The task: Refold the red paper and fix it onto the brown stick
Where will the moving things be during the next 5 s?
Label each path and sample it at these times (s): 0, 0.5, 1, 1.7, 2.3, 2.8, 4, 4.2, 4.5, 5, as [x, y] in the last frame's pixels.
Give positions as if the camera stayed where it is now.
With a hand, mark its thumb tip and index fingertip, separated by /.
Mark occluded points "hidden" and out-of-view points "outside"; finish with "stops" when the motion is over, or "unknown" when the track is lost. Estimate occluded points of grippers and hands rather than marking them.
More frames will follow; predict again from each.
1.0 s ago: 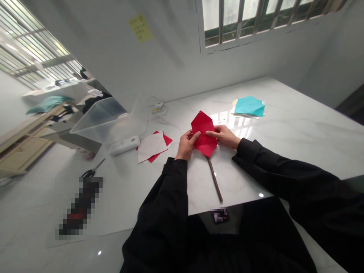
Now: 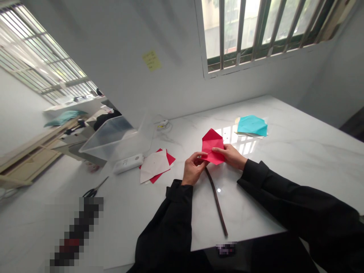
red folded paper envelope: [213, 147] [209, 151] [207, 151] [203, 151] [197, 150] [202, 153] [203, 159] [202, 159] [206, 162] [206, 157]
left hand: [211, 162]/[208, 156] [208, 158]/[196, 143] [206, 157]/[200, 149] [205, 156]/[202, 151] [199, 153]/[196, 150] [205, 157]/[203, 153] [204, 157]/[199, 149] [204, 157]/[200, 149] [208, 160]/[203, 151] [206, 158]/[204, 152]
right hand: [212, 149]/[210, 150] [208, 157]/[206, 155] [208, 155]/[207, 156] [208, 157]/[208, 161] [206, 161]/[212, 167] [206, 161]/[206, 163] [207, 162]/[207, 165] [207, 161]/[204, 161] [210, 151]/[214, 158] [207, 158]/[205, 157]

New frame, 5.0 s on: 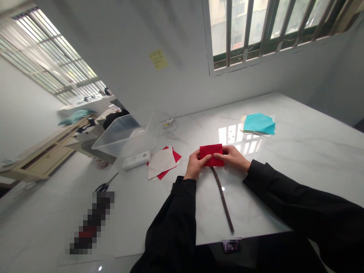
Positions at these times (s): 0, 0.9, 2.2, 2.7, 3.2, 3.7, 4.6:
small pearl sticker: hidden [230, 137] [212, 154] [212, 154] hidden hidden hidden
right hand: [213, 155]/[211, 154] [230, 137]/[231, 138] [213, 155]/[213, 154] [212, 154]/[213, 154] [211, 154]/[212, 154] [212, 154]/[214, 139] [211, 154]/[214, 141]

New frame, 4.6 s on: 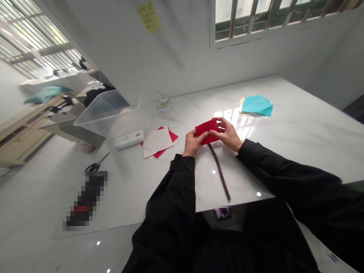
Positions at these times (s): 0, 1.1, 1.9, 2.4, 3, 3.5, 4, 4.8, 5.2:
red folded paper envelope: [208, 132] [206, 132] [207, 132] [207, 131] [208, 131] [208, 132] [209, 133] [215, 128] [219, 132]
brown stick: [219, 167] [219, 167] [219, 167] [219, 167] [219, 167] [219, 167] [219, 167] [219, 167] [198, 155]
left hand: [209, 132]/[207, 127] [208, 132]/[205, 128] [210, 133]/[207, 128] [210, 133]/[208, 128] [209, 133]/[207, 127] [209, 132]/[207, 129] [210, 133]/[207, 130] [201, 126]/[201, 128] [210, 135]/[206, 126]
right hand: [209, 131]/[212, 120] [209, 132]/[209, 133] [209, 132]/[210, 133] [210, 131]/[210, 132] [209, 131]/[215, 113] [209, 131]/[211, 127] [210, 132]/[212, 129] [216, 130]/[212, 126] [219, 133]/[217, 131]

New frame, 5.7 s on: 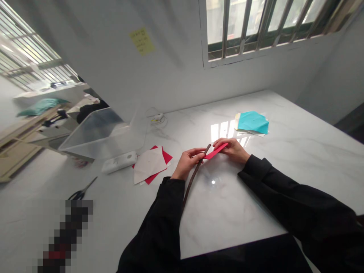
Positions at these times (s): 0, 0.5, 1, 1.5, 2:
red folded paper envelope: [216, 151] [217, 151] [214, 151] [215, 150] [207, 139]
brown stick: [192, 178] [192, 182] [192, 186] [193, 192] [199, 185]
left hand: [207, 154]/[207, 150] [208, 159]/[209, 154] [207, 163]/[210, 154] [207, 164]/[210, 156] [206, 162]/[206, 154]
right hand: [215, 151]/[215, 150] [215, 152]/[215, 150] [214, 152]/[213, 149] [215, 151]/[214, 143] [221, 136]/[223, 125]

